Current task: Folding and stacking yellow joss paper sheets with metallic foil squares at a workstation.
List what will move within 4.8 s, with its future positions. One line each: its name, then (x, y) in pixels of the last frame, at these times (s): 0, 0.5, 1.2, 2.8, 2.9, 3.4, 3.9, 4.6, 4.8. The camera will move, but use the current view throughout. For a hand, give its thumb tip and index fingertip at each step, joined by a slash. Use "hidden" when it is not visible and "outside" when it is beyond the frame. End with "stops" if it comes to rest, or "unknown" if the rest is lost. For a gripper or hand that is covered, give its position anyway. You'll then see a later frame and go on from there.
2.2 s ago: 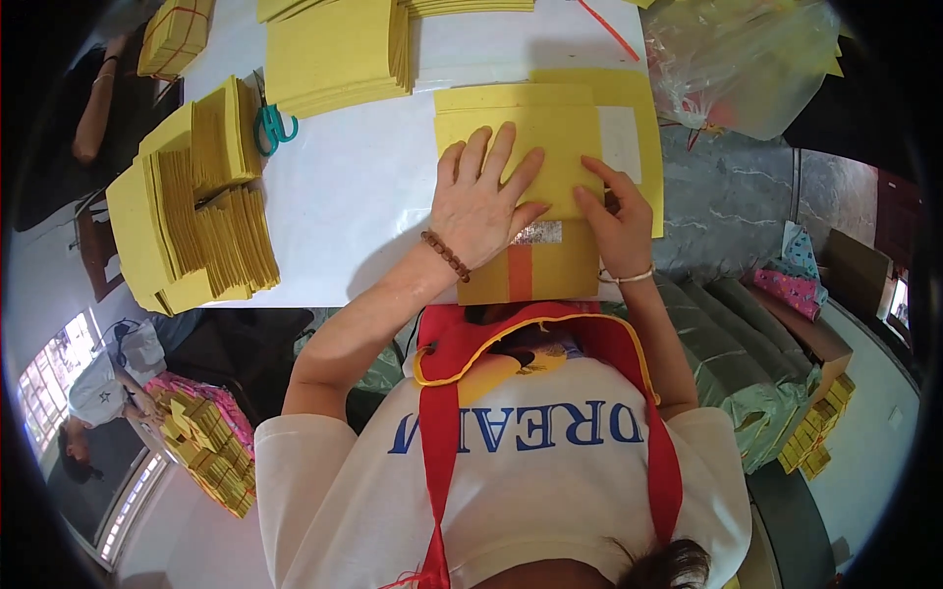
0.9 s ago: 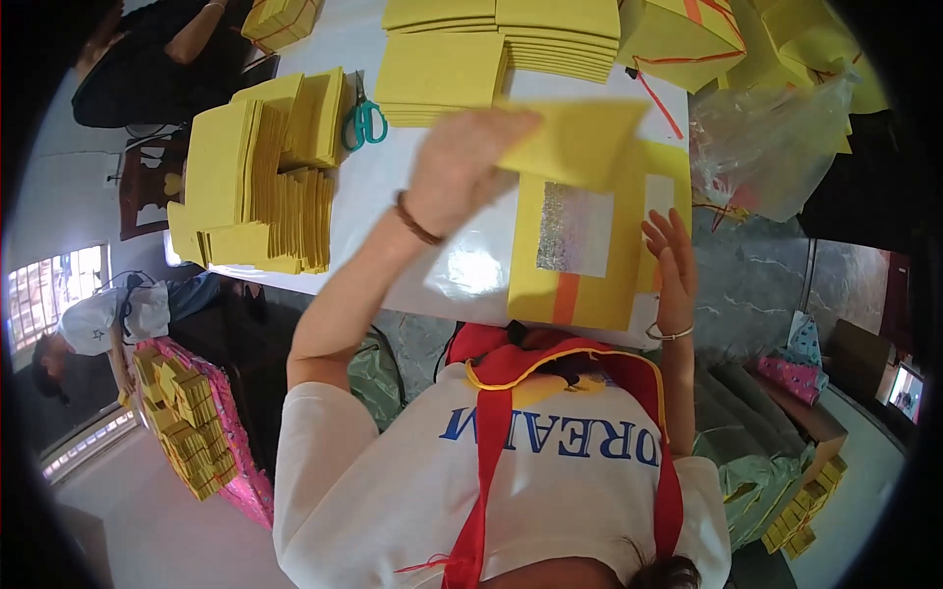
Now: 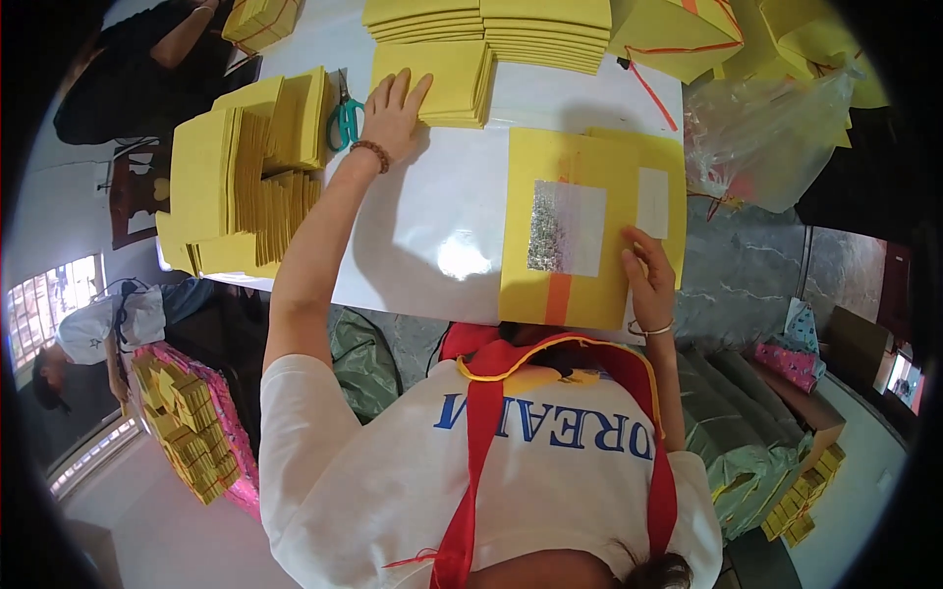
yellow joss paper bunch with foil: (569, 228) (569, 228) (569, 228) (568, 242) (568, 238) (567, 280) (570, 256) (568, 249) (564, 247)
left hand: (410, 120)/(429, 77) (414, 118)/(425, 65) (501, 244)/(506, 209) (522, 303)/(534, 267) (503, 283)/(536, 249) (502, 316)/(522, 298) (523, 253)/(516, 241) (563, 276)/(569, 244) (575, 284)/(590, 247)
right hand: (627, 255)/(628, 232) (630, 267)/(637, 240) (622, 284)/(635, 247) (606, 285)/(610, 269) (608, 285)/(611, 268) (604, 320)/(607, 299) (611, 278)/(616, 244) (608, 260)/(614, 233) (607, 260)/(614, 233)

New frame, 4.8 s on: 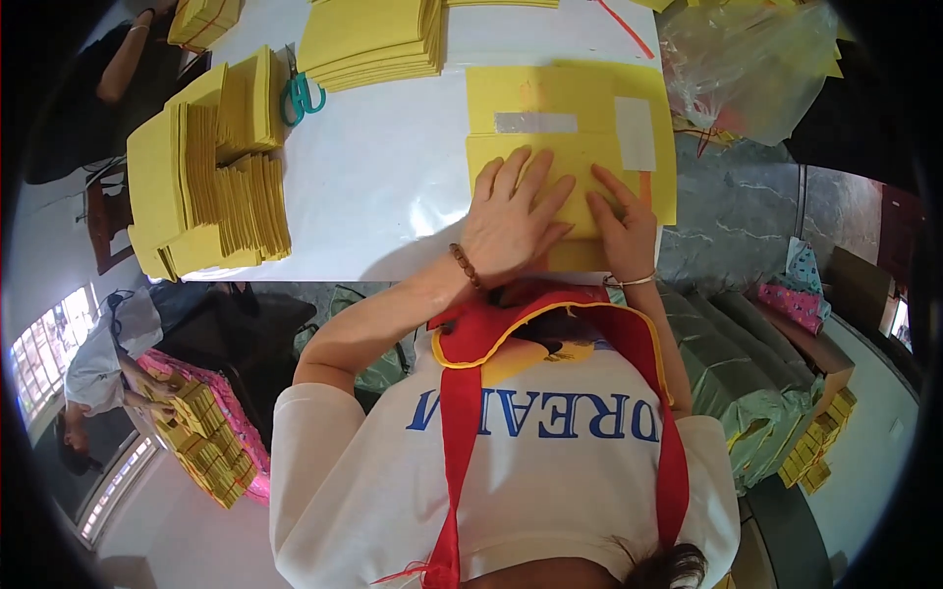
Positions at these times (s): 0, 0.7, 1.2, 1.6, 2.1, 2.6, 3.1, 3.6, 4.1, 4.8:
yellow joss paper bunch with foil: (542, 186) (547, 184) (542, 184) outside (377, 17) (368, 27) stops
left hand: (560, 226)/(572, 184) (551, 241)/(557, 192) (543, 222)/(563, 185) (378, 36)/outside (362, 56)/(376, 22) (373, 75)/(376, 28) (367, 72)/(369, 19) (464, 190)/(460, 154) (509, 268)/(525, 248) (506, 231)/(506, 232)
right hand: (593, 198)/(598, 168) (553, 236)/(571, 187) (586, 185)/(593, 141) (654, 162)/(649, 138) (614, 162)/(607, 148) (610, 163)/(603, 151) (616, 165)/(611, 153) (616, 186)/(623, 155) (595, 217)/(591, 204) (627, 195)/(596, 199)

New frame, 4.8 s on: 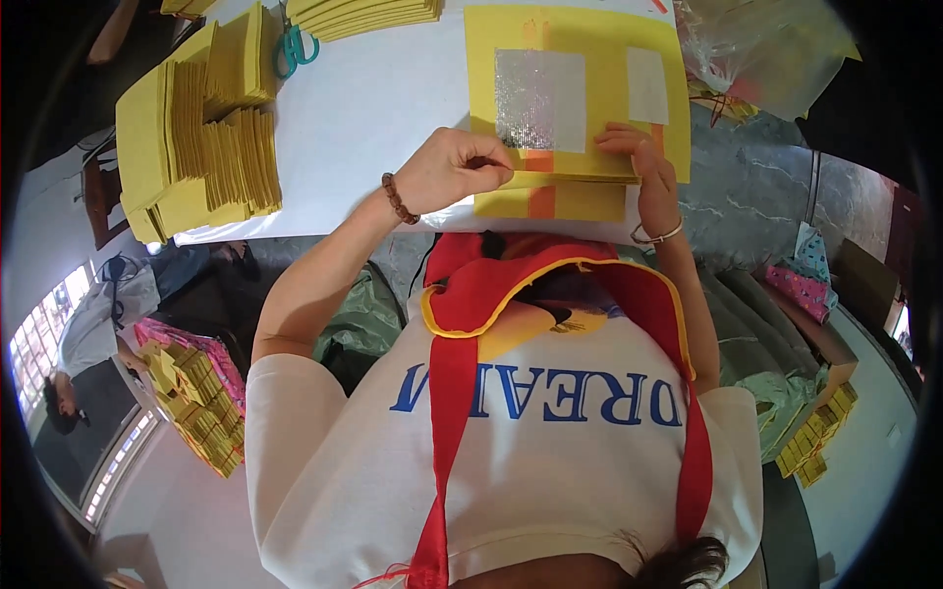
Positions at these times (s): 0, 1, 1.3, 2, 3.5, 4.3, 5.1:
yellow joss paper bunch with foil: (545, 106) (547, 127) (547, 127) (547, 127) (555, 136) (545, 128) (544, 133)
left hand: (503, 177)/(504, 179) (501, 155)/(505, 164) (500, 157)/(504, 167) (519, 156)/(522, 155) (479, 168)/(471, 175) (476, 150)/(466, 134) (556, 182)/(571, 133)
right hand: (635, 143)/(602, 147) (602, 183)/(599, 148) (604, 180)/(599, 151) (602, 178)/(603, 148) (591, 186)/(598, 152) (591, 152)/(608, 118) (592, 160)/(615, 121)

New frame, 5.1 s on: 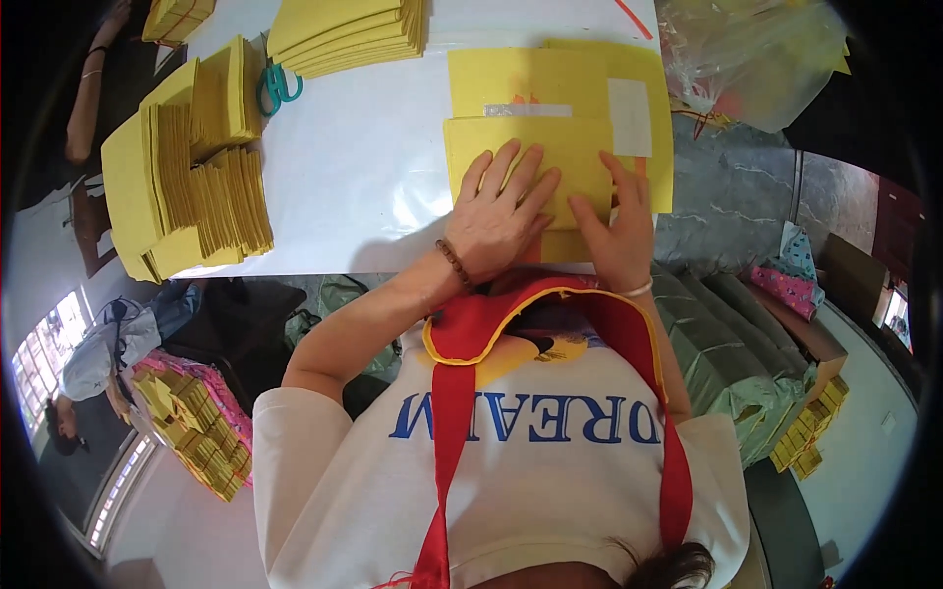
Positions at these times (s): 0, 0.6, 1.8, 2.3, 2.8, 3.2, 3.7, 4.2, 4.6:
yellow joss paper bunch with foil: (529, 174) (526, 170) outside outside (333, 1) stops
left hand: (541, 218)/(556, 172) (518, 227)/(534, 192) (309, 17)/outside (343, 30)/outside (347, 39)/outside (348, 38)/(352, 4) (347, 38)/(349, 8) (360, 47)/(353, 2) (361, 47)/(353, 3)
right hand: (576, 198)/(599, 157) (548, 213)/(560, 166) (611, 126)/(603, 99) (477, 72)/(466, 57) (464, 126)/(452, 111) (392, 104)/(410, 70) (394, 79)/(421, 48) (383, 88)/(415, 39) (376, 101)/(410, 77)

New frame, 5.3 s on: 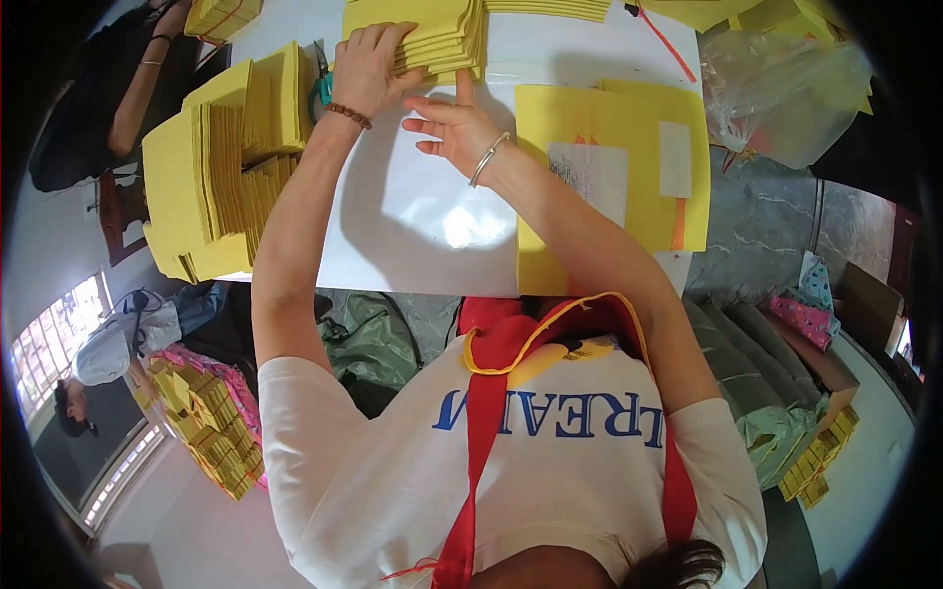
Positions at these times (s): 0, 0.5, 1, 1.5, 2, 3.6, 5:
left hand: (416, 70)/(413, 28) (434, 82)/(431, 31) (445, 100)/(439, 46) (510, 195)/(500, 163) (532, 286)/(545, 257) (528, 242)/(531, 244) (551, 278)/(581, 264)
right hand: (417, 105)/(464, 77) (527, 179)/(500, 148) (678, 210)/(679, 179) (637, 218)/(644, 185) (624, 254)/(621, 237) (632, 261)/(631, 233) (636, 252)/(634, 237)

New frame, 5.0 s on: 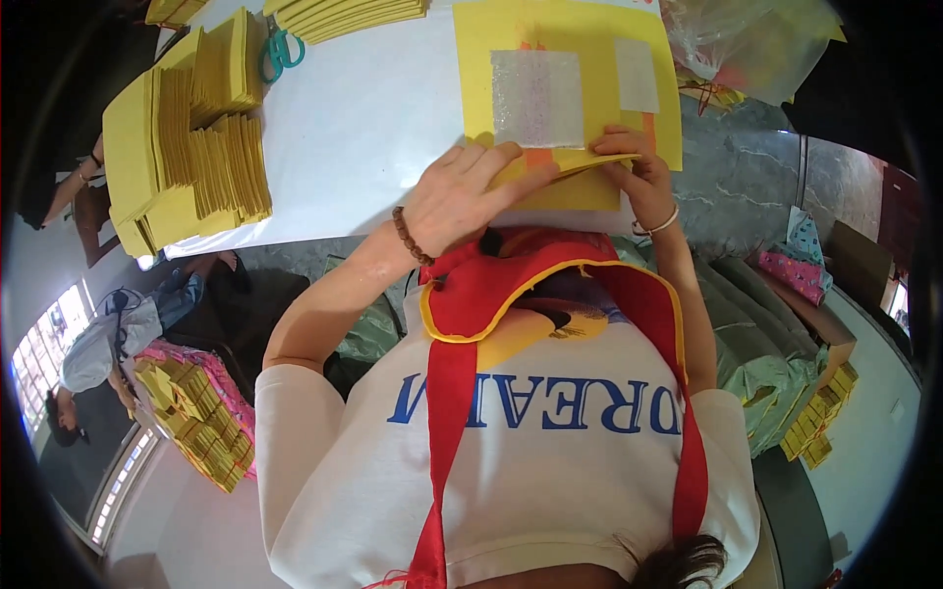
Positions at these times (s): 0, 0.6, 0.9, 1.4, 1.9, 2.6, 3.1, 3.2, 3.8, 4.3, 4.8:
yellow joss paper bunch with foil: (539, 107) (537, 107) (537, 106) (538, 105) (539, 104) (539, 109) (542, 103) (541, 105) (546, 138) (537, 127) (536, 130)
left hand: (506, 192)/(536, 171) (495, 210)/(535, 184) (495, 214)/(535, 179) (498, 200)/(525, 175) (494, 182)/(517, 163) (498, 190)/(511, 176) (490, 169)/(488, 111) (483, 157)/(492, 115) (475, 174)/(478, 157) (480, 135)/(471, 132) (475, 136)/(458, 119)
right hand: (602, 166)/(598, 149) (601, 164)/(596, 148) (600, 165)/(596, 147) (604, 164)/(597, 147) (602, 161)/(598, 140) (606, 163)/(602, 141) (609, 155)/(604, 132) (607, 160)/(602, 137) (586, 199)/(586, 177) (593, 155)/(600, 125) (587, 149)/(597, 120)

